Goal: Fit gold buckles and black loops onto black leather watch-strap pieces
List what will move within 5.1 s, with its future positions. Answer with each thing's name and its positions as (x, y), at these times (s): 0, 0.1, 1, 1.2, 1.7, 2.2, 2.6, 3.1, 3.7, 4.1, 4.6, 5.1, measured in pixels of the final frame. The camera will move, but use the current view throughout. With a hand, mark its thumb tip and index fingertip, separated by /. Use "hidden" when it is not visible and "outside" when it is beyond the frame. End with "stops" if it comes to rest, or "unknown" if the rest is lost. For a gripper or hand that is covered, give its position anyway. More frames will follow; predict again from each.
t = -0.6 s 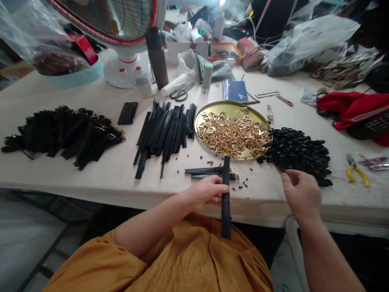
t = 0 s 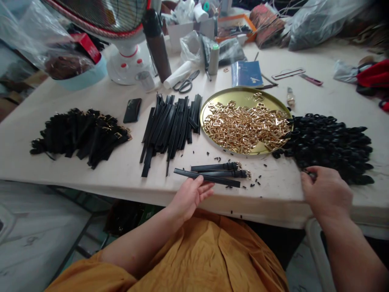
black leather strap piece: (207, 178) (208, 177) (209, 211) (211, 210) (232, 189) (234, 196) (235, 178) (227, 162) (231, 172) (240, 190) (238, 191) (236, 192)
small black keeper loop: (311, 174) (310, 171) (254, 189) (247, 190) (244, 188) (240, 196) hidden hidden hidden hidden hidden hidden
gold buckle: hidden hidden hidden hidden hidden hidden hidden hidden (245, 182) (255, 185) (243, 189) (243, 190)
left hand: (203, 177)/(206, 177) (202, 181)/(204, 181) (229, 199)/(230, 200) (230, 199)/(233, 201) (231, 190)/(228, 200) (235, 200)/(239, 204) (237, 182)/(241, 175) (227, 162)/(224, 171) (239, 176)/(236, 183) (235, 192)/(235, 197) (242, 196)/(245, 196) (242, 197)/(240, 201)
right hand: (303, 173)/(308, 170) (304, 173)/(310, 166) (256, 190)/(256, 188) (250, 190)/(248, 181) (248, 186)/(246, 182) (245, 195)/(245, 188) (244, 178)/(248, 166) (248, 138)/(248, 142) (243, 183)/(242, 171) (258, 183)/(254, 177) (246, 190)/(243, 187) (252, 186)/(252, 189)

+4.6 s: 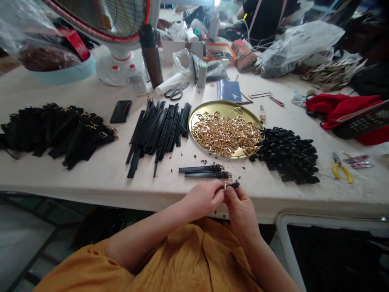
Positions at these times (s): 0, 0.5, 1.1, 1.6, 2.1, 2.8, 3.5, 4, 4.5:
black leather strap piece: (221, 189) (220, 189) (224, 190) (221, 193) (223, 193) (225, 199) (226, 180) (226, 186) (221, 191)
gold buckle: (226, 187) (226, 188) (219, 193) (215, 194) (216, 194) (218, 201) hidden hidden hidden
left hand: (225, 193)/(227, 193) (224, 193)/(223, 198) (224, 194)/(219, 200) (219, 196)/(215, 204) (222, 194)/(215, 203) (220, 205)/(215, 207) (231, 183)/(231, 187) (232, 188)/(230, 194) (226, 194)/(224, 199)
right hand: (228, 187)/(225, 185) (233, 184)/(233, 187) (224, 195)/(223, 192) (224, 196)/(222, 198) (223, 195)/(223, 198) (223, 203)/(224, 204) (259, 162)/(257, 161) (264, 156)/(261, 158) (257, 165)/(255, 162)

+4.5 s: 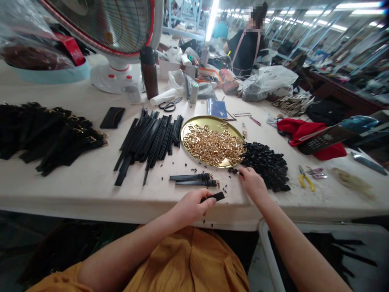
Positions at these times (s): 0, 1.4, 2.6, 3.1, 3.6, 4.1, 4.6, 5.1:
black leather strap piece: (210, 198) (211, 197) (210, 200) (210, 208) (207, 218) (210, 221) (207, 214) (204, 217)
gold buckle: hidden hidden (222, 203) (227, 210) (224, 220) (222, 221) (225, 216) (226, 219)
small black keeper loop: (239, 173) (220, 196) (217, 206) (215, 209) (211, 218) stops
left hand: (215, 200)/(213, 205) (218, 198)/(216, 206) (215, 206)/(210, 209) (214, 215)/(213, 211) (207, 222)/(209, 221) (209, 223)/(214, 220) (210, 219)/(208, 222) (209, 224)/(205, 229)
right hand: (242, 175)/(240, 172) (222, 195)/(217, 194) (220, 200)/(216, 206) (217, 207)/(217, 204) (213, 218)/(213, 218) (214, 220)/(213, 221) (217, 213)/(217, 214) (216, 216)/(213, 214)

